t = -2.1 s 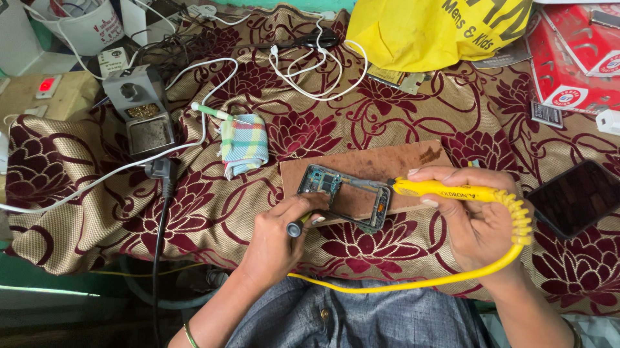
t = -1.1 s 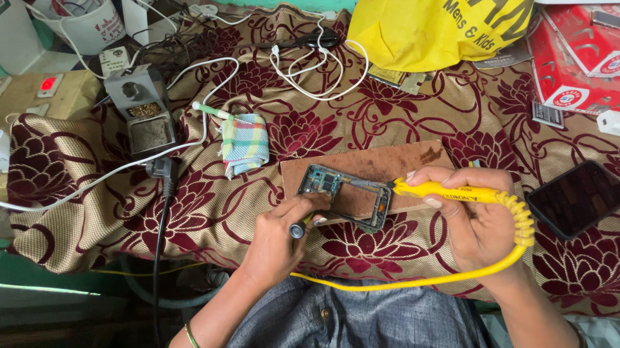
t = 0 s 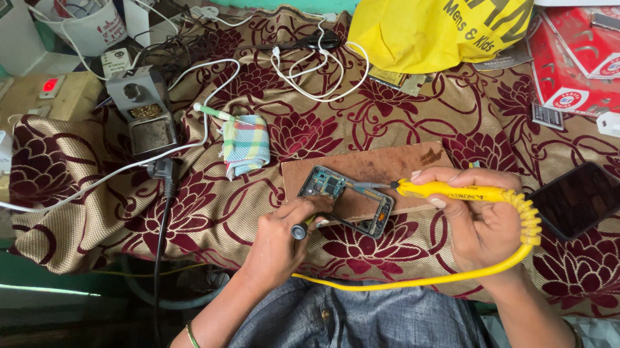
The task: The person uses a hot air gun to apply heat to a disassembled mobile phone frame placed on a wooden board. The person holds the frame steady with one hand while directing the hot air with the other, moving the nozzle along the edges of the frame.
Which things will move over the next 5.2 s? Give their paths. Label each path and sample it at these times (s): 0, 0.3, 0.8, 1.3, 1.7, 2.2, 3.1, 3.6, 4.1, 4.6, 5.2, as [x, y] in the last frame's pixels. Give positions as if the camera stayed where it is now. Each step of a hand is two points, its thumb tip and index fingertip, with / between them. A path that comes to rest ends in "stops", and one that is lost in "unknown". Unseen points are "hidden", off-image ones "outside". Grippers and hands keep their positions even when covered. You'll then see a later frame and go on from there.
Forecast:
yellow soldering iron: [437, 189] [437, 190] [436, 191] [431, 195] [428, 200] [422, 204] [419, 206] [433, 203] [434, 213] [427, 211] [417, 216]
small round-capped screwdriver: [303, 227] [302, 226] [306, 229] [307, 230] [309, 229] [295, 219] [297, 217] [296, 215] [303, 221] stops
left hand: [315, 219]/[327, 205] [316, 219]/[326, 206] [316, 222]/[326, 208] [318, 224]/[325, 211] [323, 223]/[327, 214] [317, 210]/[319, 199] [313, 210]/[317, 198] [308, 211]/[315, 199] [317, 218]/[323, 208] stops
right hand: [440, 193]/[463, 179] [440, 192]/[462, 178] [437, 194]/[460, 182] [432, 197]/[455, 185] [428, 202]/[447, 190] [424, 206]/[442, 195] [423, 209]/[439, 197] [437, 204]/[459, 191] [438, 214]/[463, 195] [429, 215]/[446, 196] [418, 221]/[439, 202]

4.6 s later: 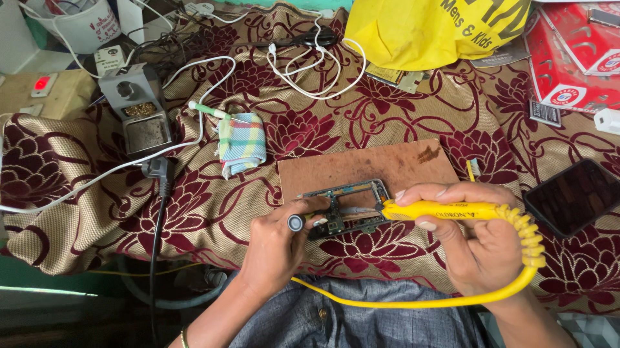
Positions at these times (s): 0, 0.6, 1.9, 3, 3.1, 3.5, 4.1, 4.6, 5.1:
yellow soldering iron: [425, 211] [416, 215] [442, 205] [425, 211] [424, 211] [419, 216] [414, 220] [424, 217] [424, 217]
right hand: [428, 214]/[445, 195] [416, 220]/[438, 202] [447, 204]/[475, 177] [428, 214]/[450, 188] [427, 213]/[449, 189] [416, 220]/[436, 198] [409, 223]/[429, 203] [428, 217]/[449, 194] [429, 216]/[445, 195]

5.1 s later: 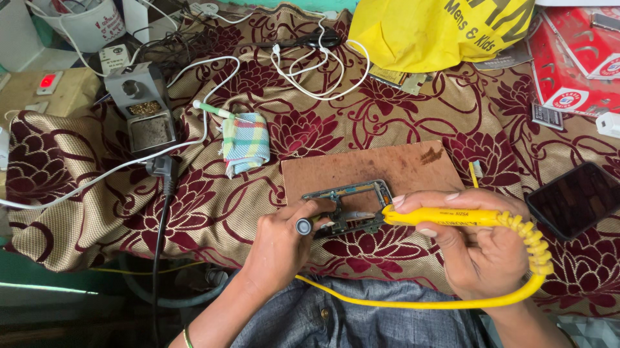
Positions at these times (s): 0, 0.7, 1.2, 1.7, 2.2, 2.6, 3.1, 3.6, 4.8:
right hand: [433, 216]/[450, 195] [426, 219]/[446, 198] [431, 217]/[451, 197] [430, 217]/[450, 196] [430, 218]/[452, 197] [430, 217]/[450, 197] [430, 212]/[449, 193] [419, 218]/[441, 198] [421, 214]/[451, 192]

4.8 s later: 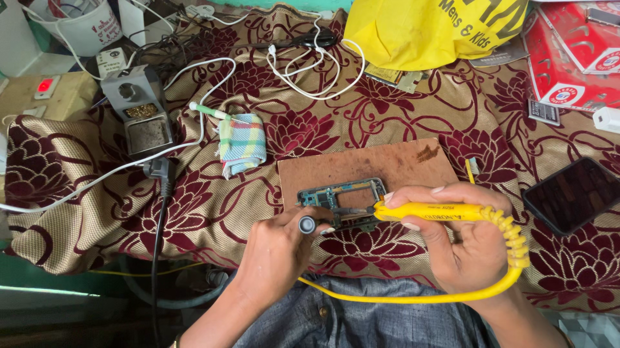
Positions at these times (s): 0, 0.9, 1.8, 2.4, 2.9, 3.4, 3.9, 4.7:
yellow soldering iron: [416, 211] [422, 217] [436, 225] [417, 232] [401, 220] [402, 216] stops
small round-capped screwdriver: [309, 224] [315, 223] [311, 217] [311, 216] [306, 218] [287, 206] [292, 208] [296, 214]
left hand: [318, 230]/[325, 218] [325, 229]/[323, 224] [324, 227]/[322, 218] [322, 227]/[322, 218] [318, 221]/[319, 212] [301, 209]/[305, 199] [310, 212]/[308, 206] [311, 214]/[314, 204]
right hand: [416, 213]/[444, 191] [422, 220]/[448, 201] [446, 220]/[474, 209] [417, 231]/[443, 219] [395, 226]/[421, 216] [397, 221]/[423, 209] [402, 214]/[431, 204] [401, 217]/[428, 206]

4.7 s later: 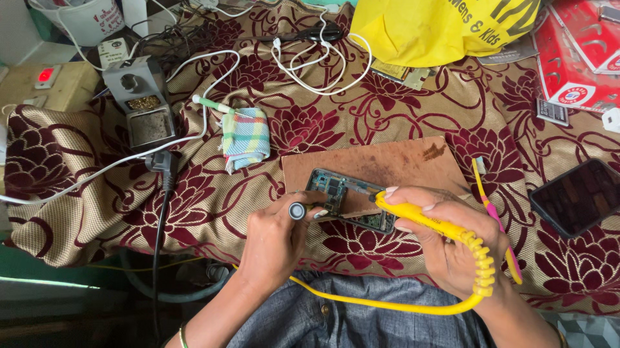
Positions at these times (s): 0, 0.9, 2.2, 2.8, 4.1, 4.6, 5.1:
yellow soldering iron: [409, 212] [410, 213] [415, 226] [410, 230] [422, 217] [407, 234] [411, 225]
small round-capped screwdriver: [300, 210] [310, 217] stops
right hand: [407, 214]/[436, 204] [407, 216]/[436, 204] [415, 224]/[441, 211] [413, 231]/[434, 216] [421, 220]/[445, 201] [404, 237]/[426, 218] [405, 227]/[429, 207]

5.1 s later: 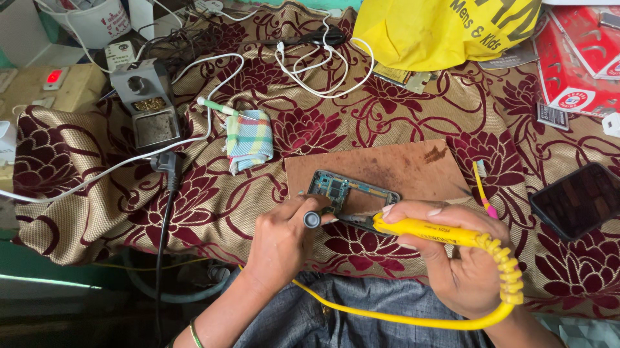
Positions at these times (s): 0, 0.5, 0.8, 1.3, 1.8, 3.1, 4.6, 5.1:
yellow soldering iron: [413, 228] [412, 228] [414, 227] [412, 228] [412, 227] [412, 228] [506, 181] [497, 178]
small round-capped screwdriver: [314, 218] [312, 218] [298, 210] [304, 213] [304, 212] [311, 217] [318, 221] [318, 221]
left hand: [326, 218]/[321, 207] [324, 218]/[321, 206] [315, 212]/[314, 201] [322, 216]/[319, 208] [322, 215]/[319, 209] [324, 221]/[316, 209] [328, 222]/[324, 209] [332, 221]/[325, 209]
right hand: [406, 231]/[431, 211] [405, 232]/[428, 212] [406, 231]/[432, 211] [406, 230]/[431, 211] [407, 229]/[428, 210] [404, 232]/[427, 212] [505, 174]/[546, 153] [495, 172]/[533, 151]

